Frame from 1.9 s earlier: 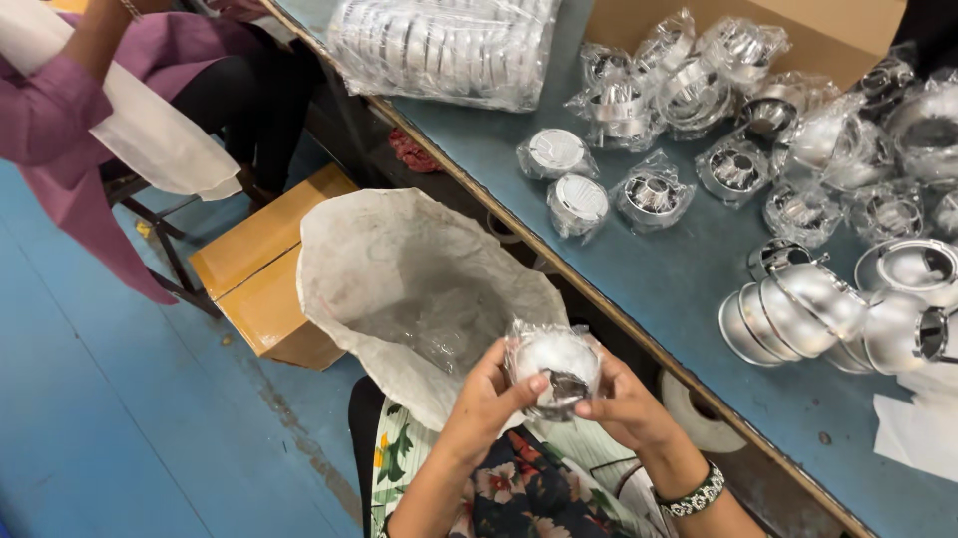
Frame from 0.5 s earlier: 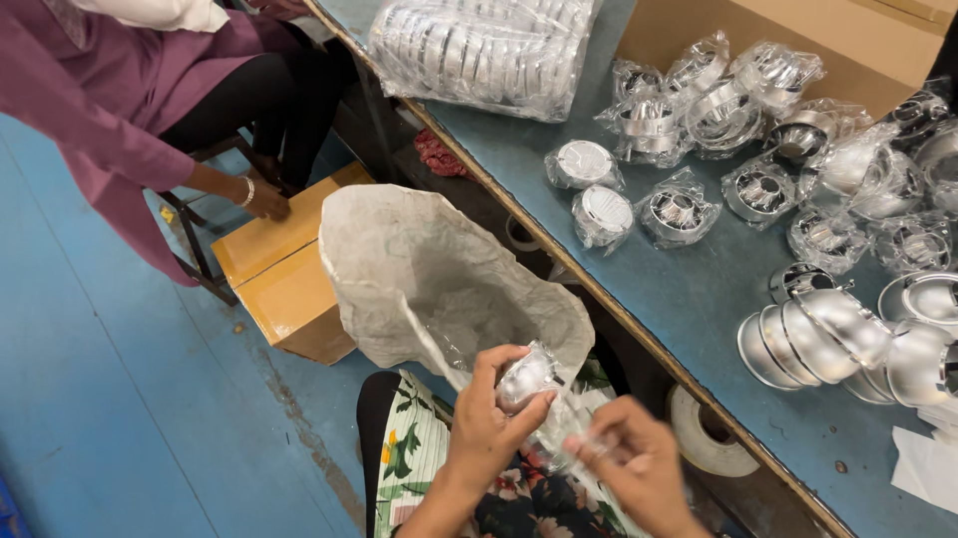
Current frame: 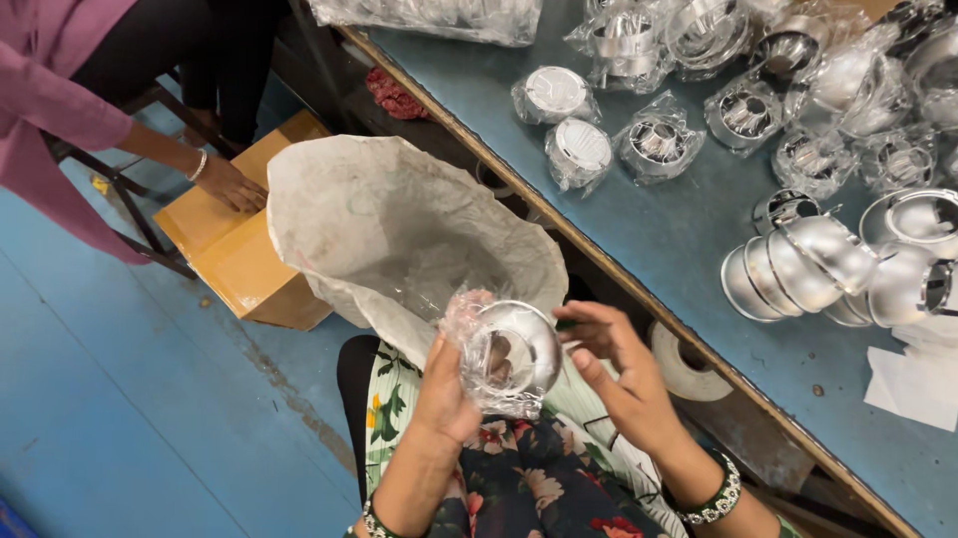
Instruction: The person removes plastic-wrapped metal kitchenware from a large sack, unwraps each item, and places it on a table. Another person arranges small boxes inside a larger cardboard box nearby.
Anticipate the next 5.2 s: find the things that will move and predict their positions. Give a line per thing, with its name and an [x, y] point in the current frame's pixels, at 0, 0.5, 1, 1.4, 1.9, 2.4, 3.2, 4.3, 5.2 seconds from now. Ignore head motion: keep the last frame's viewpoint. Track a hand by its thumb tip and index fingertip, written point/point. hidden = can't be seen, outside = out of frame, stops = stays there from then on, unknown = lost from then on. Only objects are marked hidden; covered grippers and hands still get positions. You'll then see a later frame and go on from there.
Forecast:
silver dome-shaped metal shell: [512, 350] [523, 362] [541, 357] [662, 269] [692, 233] stops
silver dome-shaped metal shell: hidden hidden hidden hidden hidden hidden [676, 204] [580, 369] [543, 355]
clear plastic wrapper: [486, 366] [594, 353] [543, 329] [536, 270] [536, 270] [536, 270] hidden hidden hidden
clear plastic wrapper: hidden hidden hidden hidden hidden hidden [667, 210] [571, 372] [530, 351]
left hand: [464, 320]/[480, 299] [481, 335]/[490, 316] [481, 324]/[489, 306] [434, 295]/[415, 271] [466, 323]/[447, 297] [464, 334]/[450, 311] [467, 355]/[471, 311] [577, 418]/[574, 384] [539, 392]/[534, 353]
right hand: [572, 355]/[570, 304] [548, 376]/[551, 330] [579, 366]/[577, 353] [687, 277]/[701, 267] [703, 245]/[738, 218] [805, 127]/[845, 85] [729, 217]/[721, 222] [582, 373]/[591, 337] [554, 381]/[556, 326]

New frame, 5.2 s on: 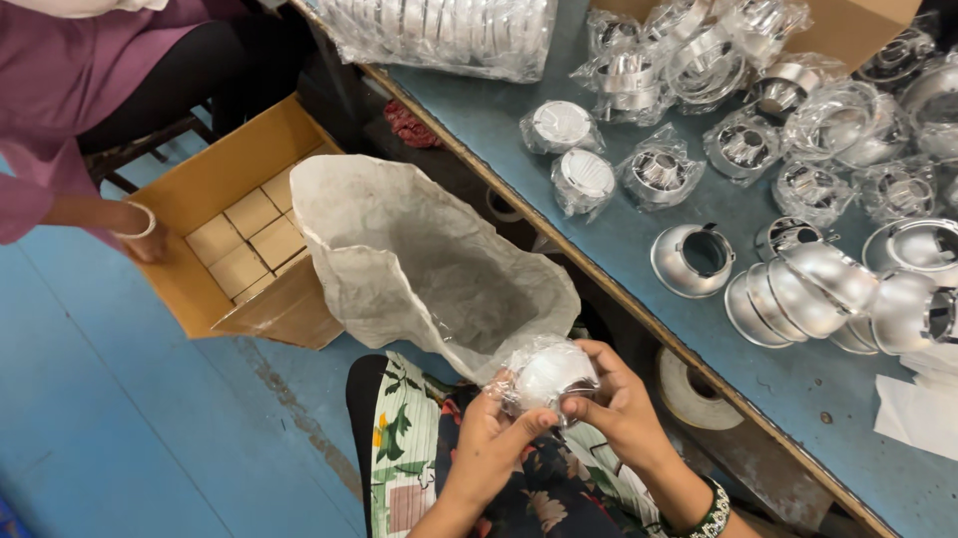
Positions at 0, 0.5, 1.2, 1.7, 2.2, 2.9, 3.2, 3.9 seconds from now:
silver dome-shaped metal shell: [551, 378] [556, 382] [542, 388] [553, 379] [568, 347] [540, 372] [501, 363] [434, 360]
clear plastic wrapper: [539, 374] [547, 366] [531, 375] [532, 369] [572, 360] [565, 398] [525, 392] [509, 297]
left hand: [547, 415]/[542, 376] [546, 404]/[548, 378] [541, 408]/[547, 366] [507, 386]/[534, 357] [586, 426]/[564, 421] [550, 388]/[533, 339] [489, 368]/[482, 332] [420, 362]/[409, 334]
right hand: [562, 405]/[564, 351] [565, 402]/[569, 364] [563, 399]/[549, 363] [579, 382]/[562, 355] [570, 364]/[585, 335] [564, 375]/[563, 338] [543, 390]/[545, 347] [482, 396]/[494, 329]

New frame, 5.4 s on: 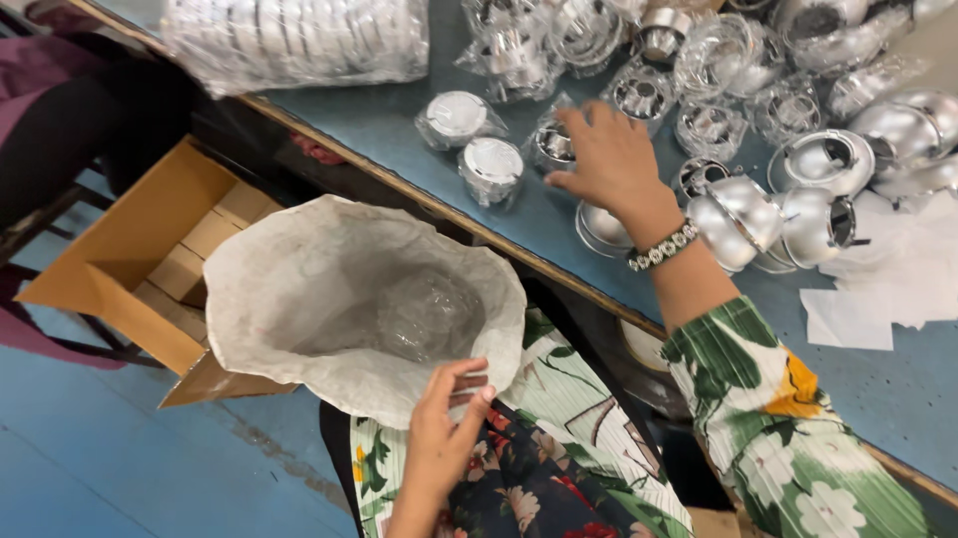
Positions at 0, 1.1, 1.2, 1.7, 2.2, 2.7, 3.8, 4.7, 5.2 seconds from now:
small chrome slotted cup: [557, 143] [497, 349] [496, 350] [509, 363] [509, 401] [513, 365] [480, 369] [486, 392] [480, 397]
clear plastic wrapper: [554, 138] [494, 345] [493, 345] [506, 364] [506, 411] [486, 363] [476, 366] [492, 393] [488, 392]
left hand: [486, 389]/[480, 363] [465, 380]/[463, 368] [468, 380]/[465, 372] [489, 390]/[481, 360] [491, 419]/[479, 411] [442, 369]/[439, 369] [482, 394]/[464, 384] [447, 380]/[461, 367] [441, 378]/[456, 369]
right hand: [550, 182]/[561, 114] [523, 347]/[504, 313] [506, 384]/[505, 312] [508, 405]/[497, 318] [523, 442]/[488, 374] [537, 382]/[499, 336] [490, 405]/[479, 348] [494, 419]/[489, 355] [486, 415]/[476, 356]

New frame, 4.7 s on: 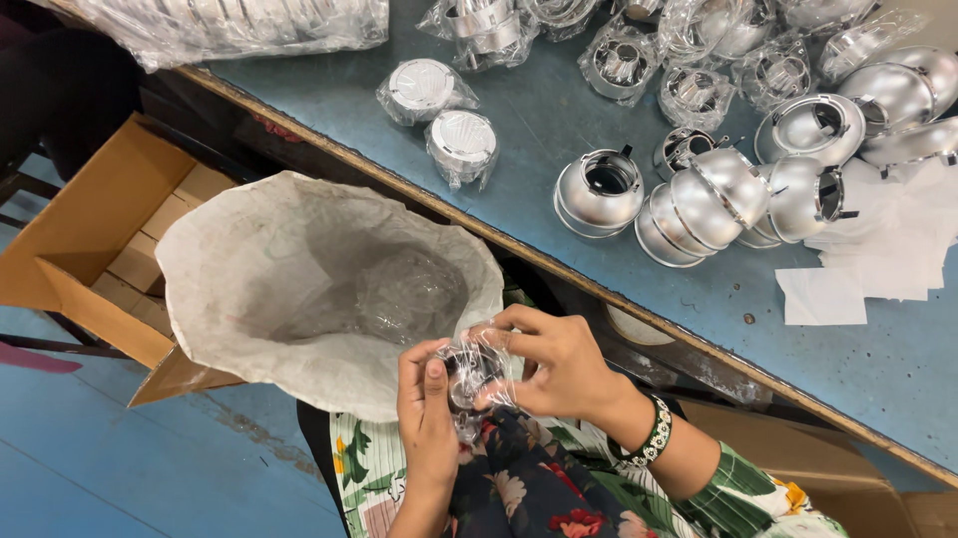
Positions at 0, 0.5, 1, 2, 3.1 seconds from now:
small chrome slotted cup: [473, 372] [467, 377] [494, 343] [641, 131] hidden
plastic-wrapped chrome cup: [695, 94] [695, 94] [695, 94] [695, 94] [667, 88]
clear plastic wrapper: [479, 374] [475, 373] [469, 356] hidden hidden
left hand: [432, 362]/[447, 347] [425, 359]/[442, 348] [424, 358]/[423, 334] [366, 363]/[343, 336] [389, 355]/[370, 320]
right hand: [482, 401]/[474, 336] [473, 397]/[461, 337] [518, 326]/[502, 304] [692, 65]/[683, 59] [737, 68]/[743, 51]

